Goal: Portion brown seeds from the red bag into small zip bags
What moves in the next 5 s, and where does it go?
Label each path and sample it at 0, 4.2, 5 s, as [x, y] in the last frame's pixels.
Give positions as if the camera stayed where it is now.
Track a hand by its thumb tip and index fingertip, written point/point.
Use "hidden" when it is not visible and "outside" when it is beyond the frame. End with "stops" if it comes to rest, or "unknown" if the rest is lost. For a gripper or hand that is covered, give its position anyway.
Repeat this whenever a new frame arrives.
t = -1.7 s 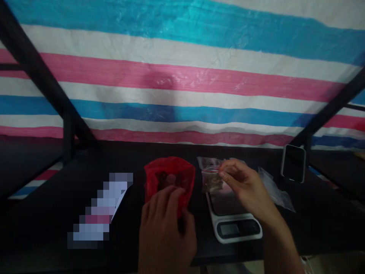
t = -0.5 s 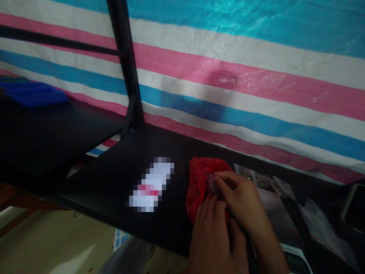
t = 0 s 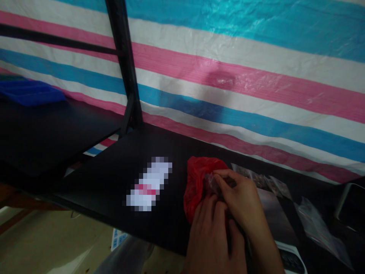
small clear zip bag: [212, 185] [214, 230] [215, 201]
left hand: [226, 221]/[229, 205] [204, 236]/[211, 214] [219, 199]/[215, 188]
right hand: [216, 173]/[211, 173] [208, 189]/[197, 180] [241, 196]/[215, 186]

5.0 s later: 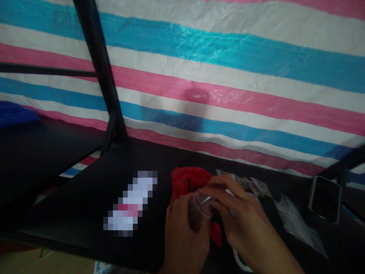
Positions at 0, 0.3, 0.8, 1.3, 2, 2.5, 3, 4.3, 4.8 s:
small clear zip bag: [198, 212] [190, 211] [163, 207] [163, 205] [167, 201] [183, 200] [183, 198] [248, 214] [248, 214]
small clear scoop cup: [206, 201] [211, 185] [190, 200] [196, 201] [195, 199] [207, 188] [201, 186] [200, 191] [200, 191]
left hand: [202, 208]/[198, 198] [197, 203]/[190, 197] [178, 205]/[172, 197] [178, 202]/[170, 196] [184, 200]/[179, 196] [191, 197]/[187, 194] [189, 196]/[185, 191] [201, 212]/[200, 195] [200, 213]/[201, 197]
right hand: [218, 203]/[192, 196] [218, 191]/[202, 180] [196, 205]/[181, 197] [200, 207]/[188, 196] [198, 205]/[188, 194] [214, 192]/[204, 182] [214, 190]/[195, 183] [264, 193]/[257, 191] [273, 189]/[263, 186]

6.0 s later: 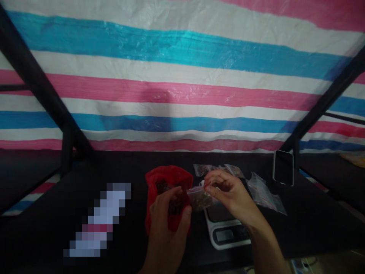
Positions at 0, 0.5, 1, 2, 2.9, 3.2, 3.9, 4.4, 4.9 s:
small clear zip bag: [200, 198] [182, 200] [181, 200] [184, 196] [235, 171] [235, 168] [231, 169] stops
small clear zip bag: hidden hidden hidden hidden hidden hidden [257, 192] [194, 222] [189, 231]
left hand: [184, 204]/[180, 190] [173, 191]/[175, 196] [173, 193]/[177, 196] [175, 195]/[177, 198] [157, 195]/[164, 190] [162, 195]/[168, 192] [179, 216]/[188, 213] [213, 235]/[194, 200] [194, 239]/[190, 206]
right hand: [202, 186]/[204, 181] [186, 186]/[190, 175] [181, 189]/[183, 175] [174, 194]/[176, 175] [241, 167]/[241, 165] [228, 170]/[224, 165] [254, 181]/[252, 176] [182, 213]/[183, 200] unknown

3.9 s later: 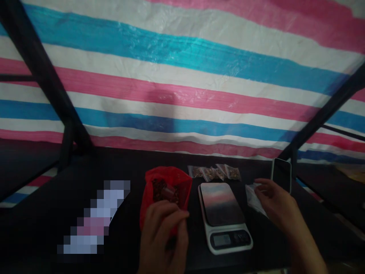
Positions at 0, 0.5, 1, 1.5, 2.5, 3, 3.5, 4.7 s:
small clear zip bag: [254, 198] [194, 224] [189, 233] [156, 228] [133, 199] [129, 198] [132, 217] [157, 204]
small clear scoop cup: [169, 193] [169, 193] [169, 193] [169, 193] [174, 194] [176, 195] hidden [159, 197]
red plastic bag of seeds: [167, 195] [167, 195] [167, 195] [167, 195] [167, 195] [167, 195] [163, 205] [163, 200]
left hand: [179, 217]/[188, 215] [212, 238]/[195, 202] [193, 241]/[190, 208] [159, 220]/[157, 202] [140, 185]/[150, 190] [138, 189]/[140, 190] [137, 199]/[143, 201] [160, 202]/[159, 189]
right hand: [252, 187]/[249, 182] [183, 214]/[184, 201] unknown

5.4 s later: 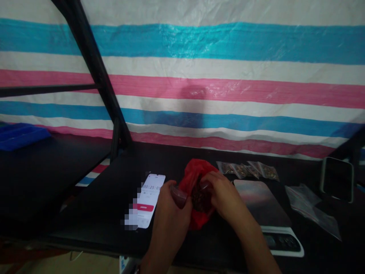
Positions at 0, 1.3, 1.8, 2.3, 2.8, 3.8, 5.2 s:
small clear zip bag: [179, 196] [172, 198] [173, 197] [173, 196] [177, 197] [179, 197] [166, 190]
small clear scoop cup: [205, 185] [208, 199] [205, 195] [203, 191] [201, 186] [207, 183] [197, 184]
left hand: [187, 193]/[174, 180] [188, 201]/[174, 182] unknown
right hand: [214, 191]/[200, 186] [221, 208]/[204, 198] [221, 204]/[206, 198] [208, 207]/[192, 194] [203, 195]/[194, 181] [212, 188]/[197, 179] [198, 190]/[191, 180]

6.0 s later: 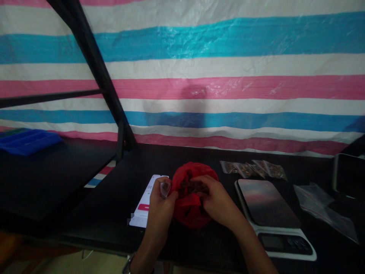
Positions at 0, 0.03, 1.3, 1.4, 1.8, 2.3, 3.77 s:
small clear zip bag: [166, 189] [165, 189] [192, 198] [194, 198] [190, 195] [184, 192] [200, 196]
small clear scoop cup: [199, 187] [199, 187] [195, 193] [196, 193] [196, 190] [191, 181] hidden
red plastic bag of seeds: [194, 195] [194, 195] [204, 196] stops
right hand: [200, 194]/[189, 181] [200, 194]/[189, 181] [207, 198]/[181, 189] [208, 198]/[183, 189] [195, 198]/[182, 181] [195, 189]/[185, 167] [211, 181]/[204, 185]

